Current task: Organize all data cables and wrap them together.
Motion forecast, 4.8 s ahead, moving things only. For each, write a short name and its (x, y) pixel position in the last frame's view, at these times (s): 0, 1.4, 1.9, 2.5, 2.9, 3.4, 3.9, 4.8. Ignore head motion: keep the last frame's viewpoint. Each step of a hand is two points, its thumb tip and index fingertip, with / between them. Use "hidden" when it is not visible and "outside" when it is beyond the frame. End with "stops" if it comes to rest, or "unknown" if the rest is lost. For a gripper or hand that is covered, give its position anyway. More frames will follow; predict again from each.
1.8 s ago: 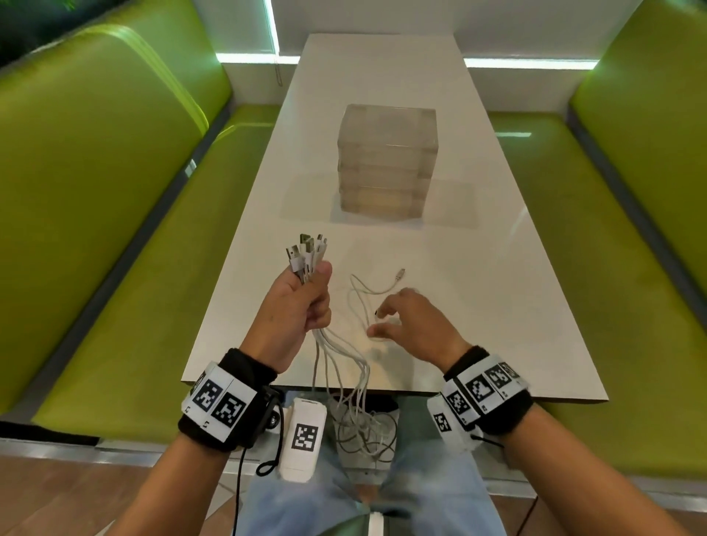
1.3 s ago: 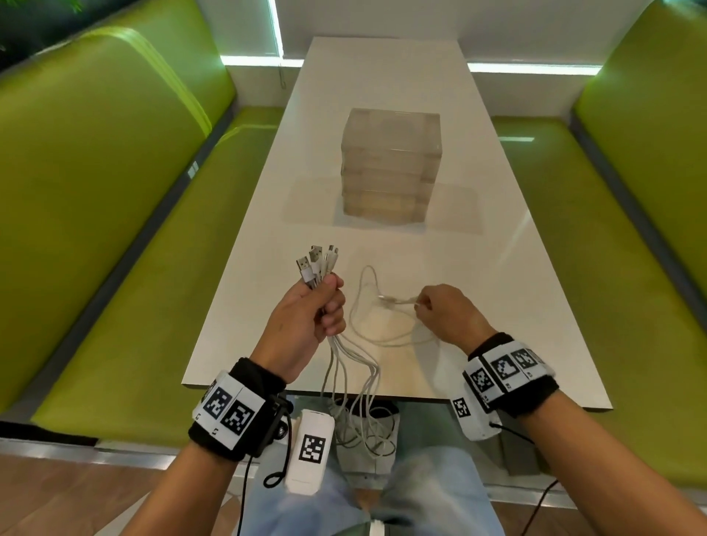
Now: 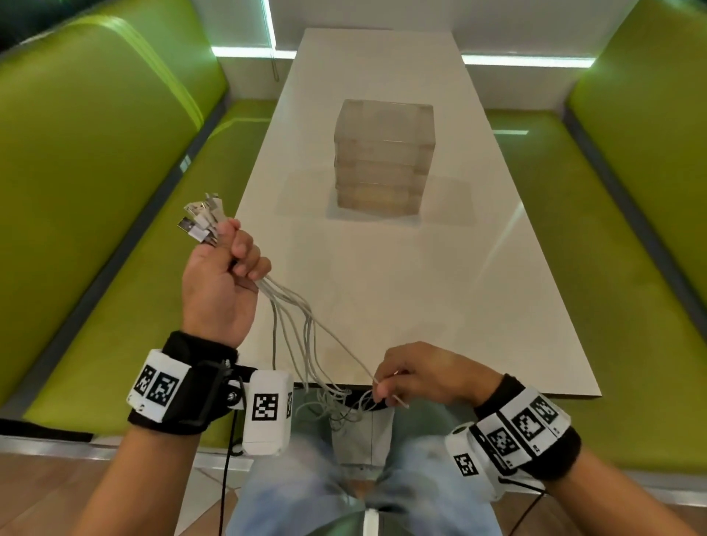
bundle of white data cables: (271, 292) (375, 333) (386, 298) (367, 307) (373, 301) (386, 284) (372, 272) (345, 309)
left hand: (225, 221)/(236, 231) (389, 321)/(390, 320) (378, 297)/(392, 325) (376, 292)/(373, 326) (375, 304)/(385, 335) (388, 289)/(385, 324) (386, 269)/(392, 295) (336, 250)/(349, 259)
right hand: (376, 389)/(378, 398) (355, 280)/(343, 281) (390, 233)/(380, 259) (379, 305)/(386, 314) (395, 274)/(405, 284) (403, 267)/(410, 276) (400, 254)/(408, 267) (337, 316)/(342, 336)

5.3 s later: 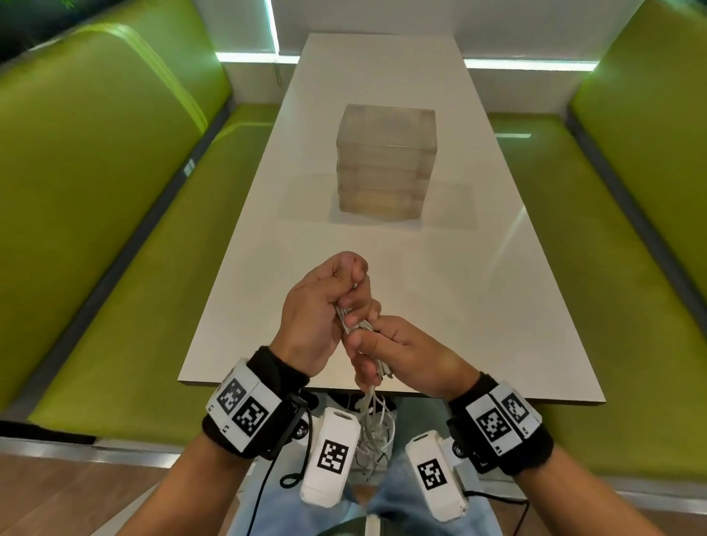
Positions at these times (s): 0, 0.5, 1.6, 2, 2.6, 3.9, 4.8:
bundle of white data cables: (356, 328) (416, 269) (439, 273) (400, 331) (395, 361) (409, 304) (399, 260)
left hand: (360, 274)/(362, 283) (385, 298)/(418, 322) (381, 320)/(372, 364) (390, 337)/(394, 373) (422, 368)/(399, 402) (392, 340)/(383, 367) (345, 263)/(374, 270)
right hand: (345, 335)/(356, 361) (414, 240)/(401, 263) (431, 273)/(435, 296) (412, 349)/(428, 360) (405, 365)/(410, 373) (421, 313)/(441, 324) (407, 273)/(418, 295)

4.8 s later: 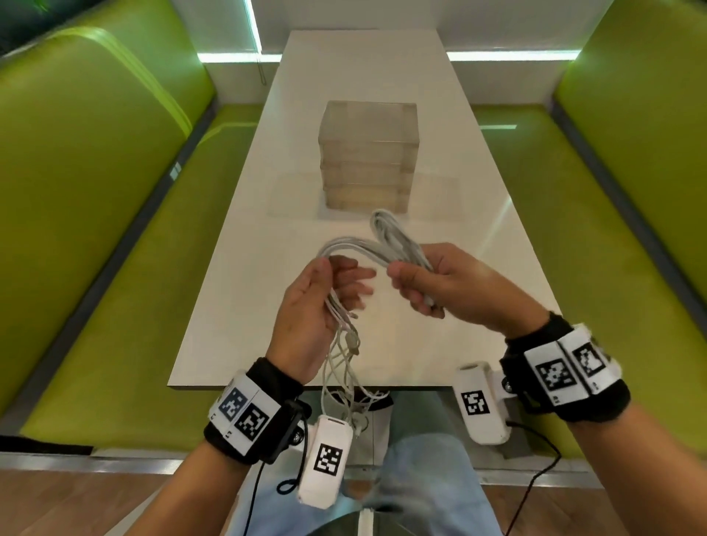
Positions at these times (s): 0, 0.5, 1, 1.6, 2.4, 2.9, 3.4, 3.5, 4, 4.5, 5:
bundle of white data cables: (381, 254) (353, 304) (347, 312) (357, 299) (440, 243) (454, 235) (472, 218) (472, 217) (455, 222) (447, 224) (421, 224)
left hand: (327, 259)/(357, 266) (316, 262)/(356, 256) (351, 275)/(363, 280) (377, 285)/(370, 265) (332, 318)/(342, 312) (320, 282)/(333, 283) (331, 283)/(353, 285) (333, 282)/(360, 286) (369, 353)/(380, 328) (406, 333)/(388, 284) (397, 300)/(397, 341)
right hand: (390, 267)/(401, 288) (336, 325)/(358, 318) (335, 333)/(343, 337) (344, 317)/(354, 337) (414, 233)/(409, 244) (431, 220)/(428, 231) (448, 207)/(444, 216) (449, 206)/(446, 215) (432, 216)/(430, 227) (419, 223)/(416, 234) (395, 235)/(390, 255)

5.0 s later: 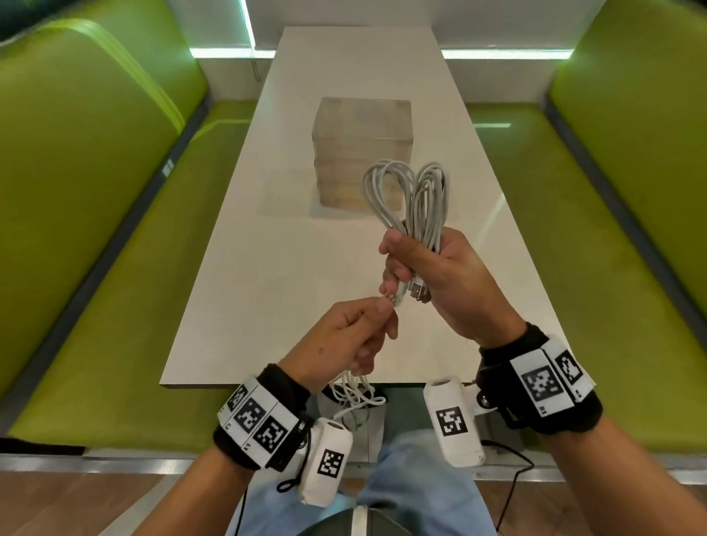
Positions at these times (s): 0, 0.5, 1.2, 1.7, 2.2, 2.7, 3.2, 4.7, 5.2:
bundle of white data cables: (414, 221) (381, 305) (385, 357) (382, 358) (404, 277) (408, 256) (356, 302) (358, 313) (412, 249)
left hand: (390, 297)/(390, 338) (337, 312)/(375, 343) (399, 375)/(387, 394) (397, 367)/(375, 393) (367, 319)/(364, 354) (354, 293)/(361, 319) (316, 266)/(347, 258) (379, 285)/(358, 264) (385, 316)/(381, 313)
right hand: (388, 232)/(384, 252) (390, 331)/(405, 334) (393, 399)/(387, 388) (382, 391)/(380, 391) (402, 301)/(419, 311) (398, 277)/(411, 296) (337, 341)/(362, 323) (334, 343)/(348, 363) (377, 260)/(381, 283)

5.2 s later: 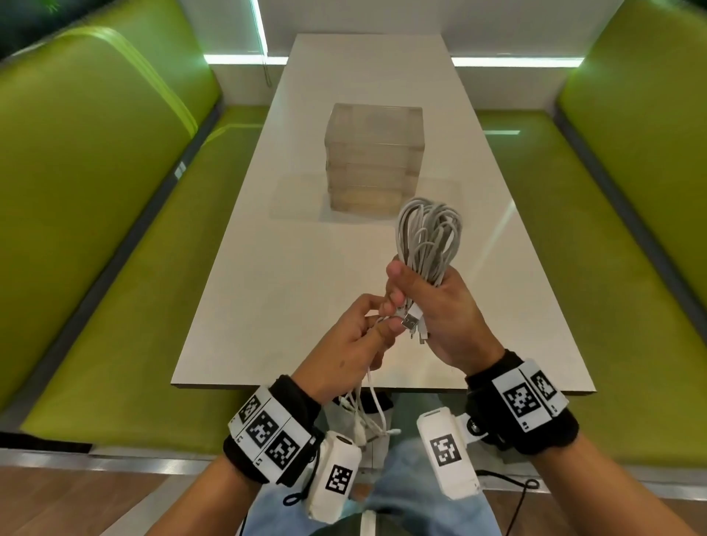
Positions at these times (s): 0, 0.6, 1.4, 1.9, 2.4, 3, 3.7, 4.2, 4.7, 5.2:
bundle of white data cables: (425, 254) (460, 239) (400, 313) (387, 368) (386, 367) (417, 274) (356, 306) (360, 308) (348, 310) (351, 288)
left hand: (397, 320)/(393, 317) (386, 350)/(395, 354) (383, 327)/(393, 350) (420, 396)/(406, 387) (405, 390)/(397, 392) (341, 284)/(366, 319) (332, 271)/(365, 266) (384, 281)/(374, 276) (371, 274)/(356, 292) (375, 269)/(363, 268)
right hand: (390, 264)/(394, 287) (426, 245)/(424, 257) (398, 345)/(400, 330) (392, 363)/(377, 358) (386, 393)/(384, 385) (404, 296)/(416, 309) (331, 340)/(333, 321) (348, 345)/(345, 346) (336, 350)/(336, 352) (336, 325)/(331, 330)

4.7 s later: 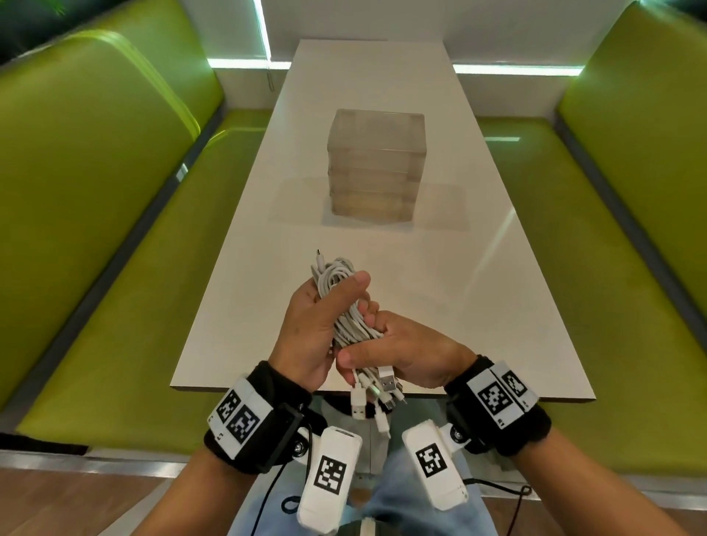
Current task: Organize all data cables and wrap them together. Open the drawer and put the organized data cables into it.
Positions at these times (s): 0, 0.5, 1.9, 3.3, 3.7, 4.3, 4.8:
bundle of white data cables: (349, 315) (352, 293) (310, 282) (331, 304) (332, 305) (335, 297) (346, 289)
translucent plastic drawer unit: (376, 165) (376, 165) (378, 223) (378, 247) stops
clear drawer with yellow handle: hidden hidden (371, 276) (380, 318) (379, 318) (366, 356) (368, 369)
left hand: (373, 279)/(358, 297) (376, 275)/(365, 273) (336, 283)/(331, 232) (347, 320)/(360, 247) (348, 322)/(359, 246) (348, 314)/(353, 238) (376, 275)/(352, 240)
right hand: (337, 355)/(337, 357) (337, 329)/(332, 334) (404, 233)/(409, 188) (372, 359)/(364, 334) (372, 344)/(370, 323) (375, 394)/(370, 384) (332, 331)/(338, 264)

